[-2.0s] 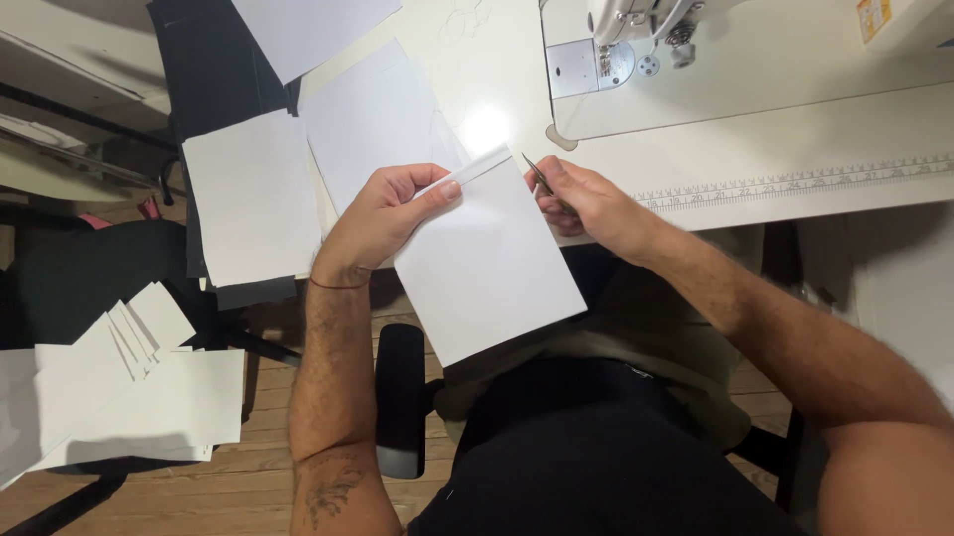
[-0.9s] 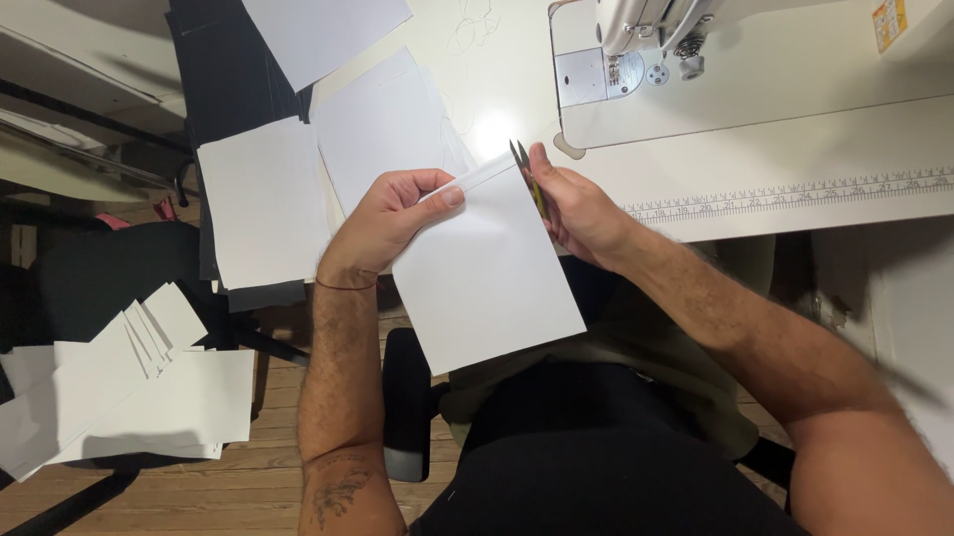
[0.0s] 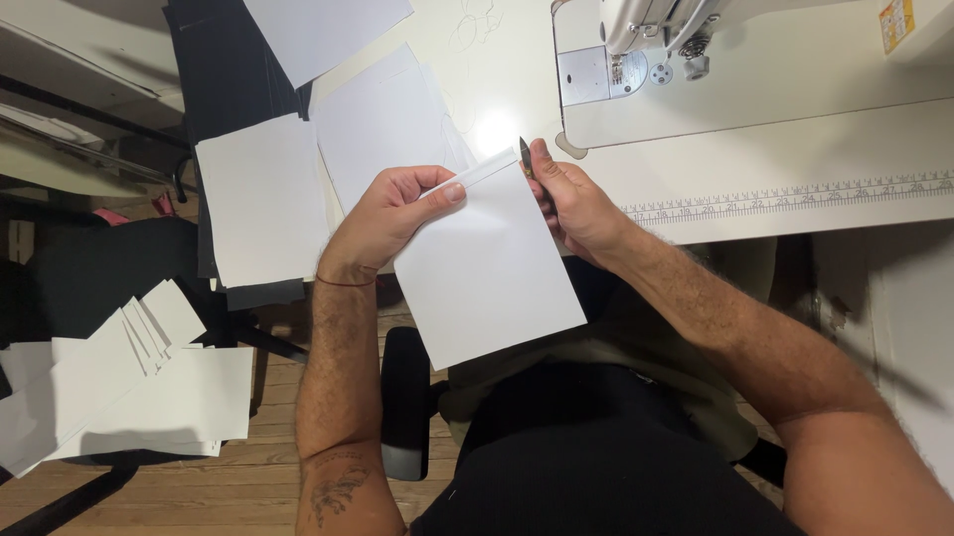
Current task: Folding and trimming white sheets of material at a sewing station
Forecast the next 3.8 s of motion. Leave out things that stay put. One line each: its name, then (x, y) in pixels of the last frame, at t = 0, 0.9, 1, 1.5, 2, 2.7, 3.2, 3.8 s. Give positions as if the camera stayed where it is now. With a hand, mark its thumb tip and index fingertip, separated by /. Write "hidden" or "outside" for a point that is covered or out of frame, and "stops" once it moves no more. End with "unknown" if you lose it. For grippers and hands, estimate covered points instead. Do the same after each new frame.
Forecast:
white sheet with hemmed edge: (489, 264) (489, 263) (488, 262) (484, 259) (483, 262) (374, 155) stops
yellow-handled thread snips: (534, 174) (533, 180) (532, 180) (545, 200) (535, 183) (764, 145) (644, 134) (634, 129)
left hand: (468, 188)/(472, 200) (468, 191)/(473, 200) (469, 190)/(471, 200) (464, 193)/(473, 198) (466, 199)/(475, 200) (499, 119)/(496, 96) (600, 104)/(581, 111) (595, 102)/(584, 105)
right hand: (534, 135)/(534, 196) (531, 136)/(535, 204) (532, 142)/(535, 206) (532, 158)/(526, 215) (527, 150)/(536, 203) (717, 139)/(740, 159) (653, 133)/(615, 90) (636, 129)/(609, 75)

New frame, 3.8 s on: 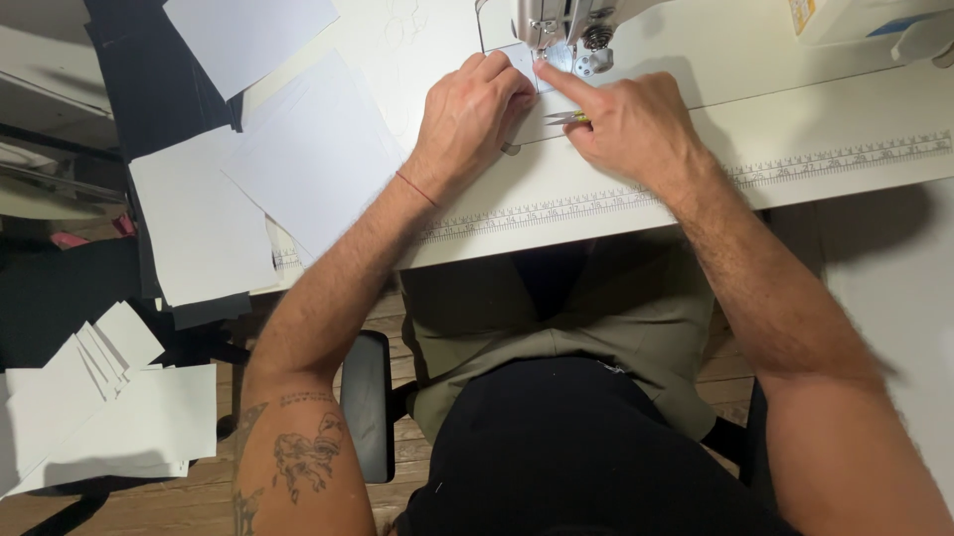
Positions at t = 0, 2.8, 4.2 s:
yellow-handled thread snips: (572, 118) hidden (873, 153)
left hand: (530, 94)/(520, 97) outside/(20, 12) (458, 244)/(444, 206)
right hand: (574, 118)/(542, 65) (590, 190)/(588, 176) (481, 215)/(482, 199)

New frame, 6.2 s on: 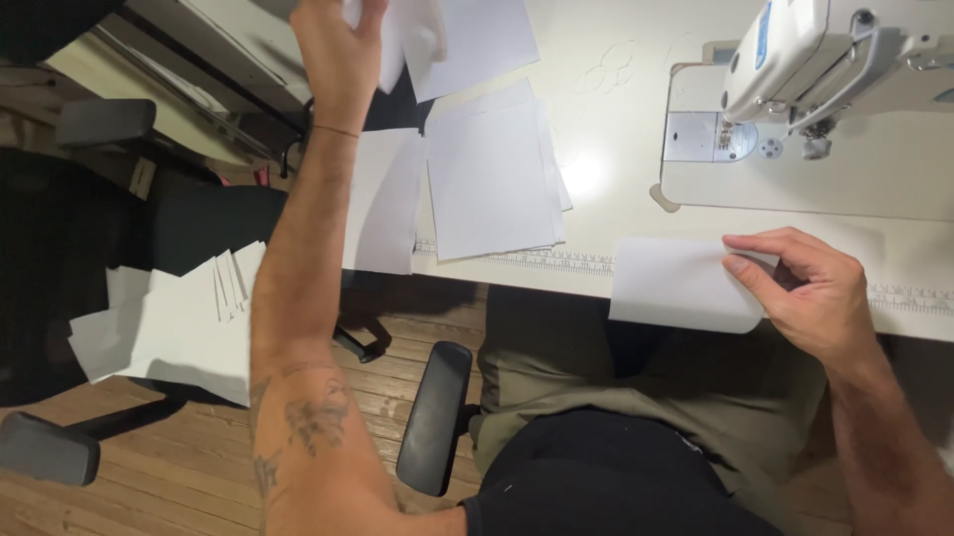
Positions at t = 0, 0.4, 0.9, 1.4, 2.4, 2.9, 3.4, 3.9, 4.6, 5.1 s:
white fabric sheet: (686, 283) (687, 280) (740, 311) (705, 290) (707, 275) (704, 269) (703, 262) (681, 265) (701, 258) (706, 263)
spare white fabric sheets: (405, 33) (415, 74) (424, 76) stops
left hand: outside (409, 56)/(348, 33) (719, 294)/(740, 262) (702, 291)/(722, 236) (662, 203)/(660, 197) (646, 196)/(656, 198) (633, 187)/(647, 198) (647, 255)/(618, 226) (699, 250)/(683, 193) (684, 270)/(702, 201)
right hand: (728, 257)/(727, 239) (739, 248)/(744, 229) (761, 319)/(782, 272) (779, 260)/(793, 201) (736, 217)/(722, 187) (744, 207)/(721, 193) (753, 191)/(740, 184) (738, 259)/(736, 193) (734, 253)/(745, 210) (732, 254)/(755, 215)

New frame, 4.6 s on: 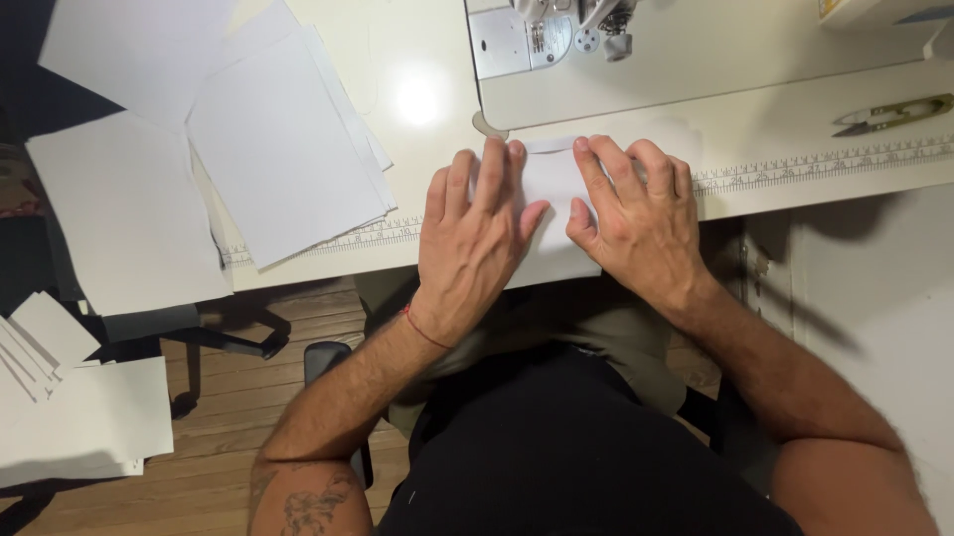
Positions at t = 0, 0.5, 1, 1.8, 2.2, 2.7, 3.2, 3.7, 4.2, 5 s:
left hand: (545, 200)/(511, 140) (538, 220)/(534, 144) (542, 220)/(540, 148) (536, 224)/(539, 148) (538, 222)/(542, 150) (539, 223)/(545, 150) (506, 137)/(514, 127) (506, 141)/(505, 125) (511, 213)/(502, 130) (534, 217)/(490, 136)
right hand: (580, 194)/(581, 143) (577, 197)/(591, 149) (562, 208)/(568, 142) (565, 215)/(587, 135) (572, 184)/(584, 133) (579, 173)/(585, 120) (573, 128)/(572, 119) (579, 123)/(566, 127) (595, 163)/(569, 129) (596, 209)/(588, 146)

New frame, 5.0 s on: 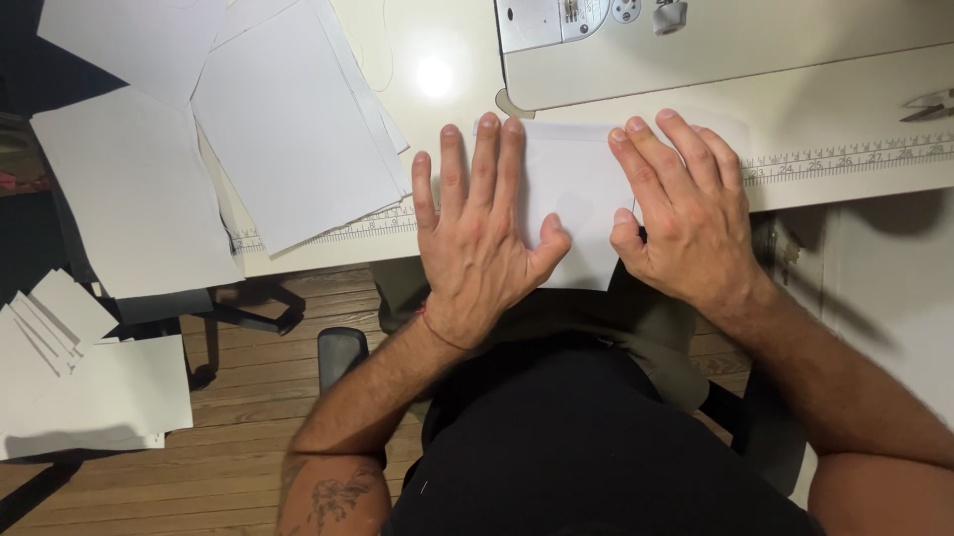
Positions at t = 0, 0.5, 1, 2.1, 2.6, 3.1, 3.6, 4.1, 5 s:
white fabric sheet: (559, 201) (558, 187) (554, 190) (567, 193) (556, 194) (532, 200) (542, 191) (528, 126) (523, 114)
left hand: (555, 211)/(510, 122) (562, 187)/(525, 116) (559, 196)/(531, 107) (616, 217)/(573, 123) (607, 218)/(567, 113) (562, 210)/(540, 105) (569, 202)/(562, 99) (552, 155)/(581, 50) (531, 142)/(580, 43)
right hand: (622, 203)/(616, 133) (615, 206)/(617, 133) (616, 207)/(620, 134) (605, 207)/(654, 121) (607, 220)/(632, 141) (595, 255)/(615, 183) (595, 260)/(621, 191) (574, 240)/(597, 167) (564, 233)/(585, 160)

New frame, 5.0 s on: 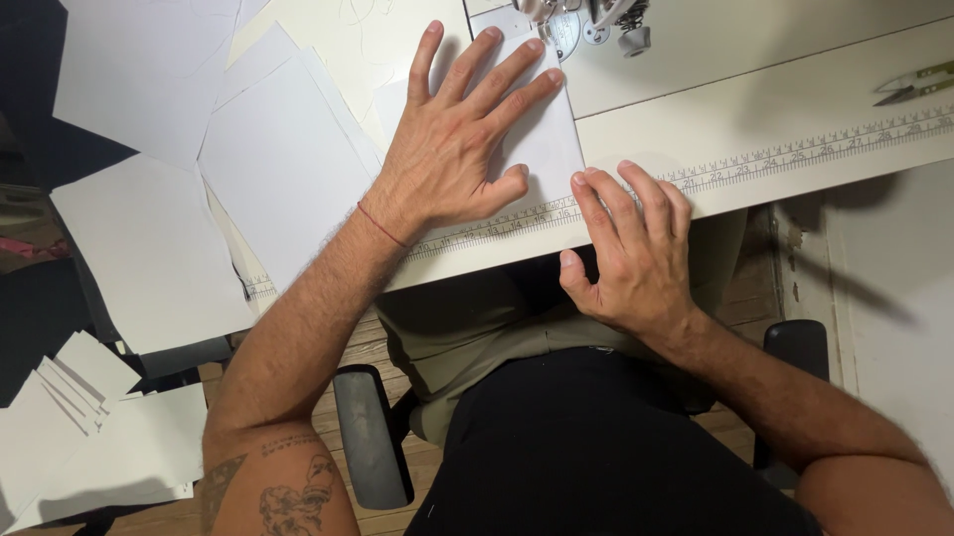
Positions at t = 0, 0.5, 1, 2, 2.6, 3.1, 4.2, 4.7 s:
white fabric sheet: (514, 144) (516, 144) (522, 144) (520, 165) (518, 160) (525, 156) stops
left hand: (525, 169)/(561, 73) (522, 167)/(560, 74) (521, 175)/(560, 78) (526, 185)/(557, 99) (520, 181)/(558, 90) (532, 181)/(570, 87) (527, 178)/(565, 86) (525, 179)/(561, 88)
right hand: (566, 252)/(579, 180) (569, 253)/(578, 181) (575, 254)/(579, 186) (633, 246)/(583, 202) (623, 254)/(583, 200) (761, 151)/(807, 88) (894, 65)/outside (554, 246)/(565, 182)

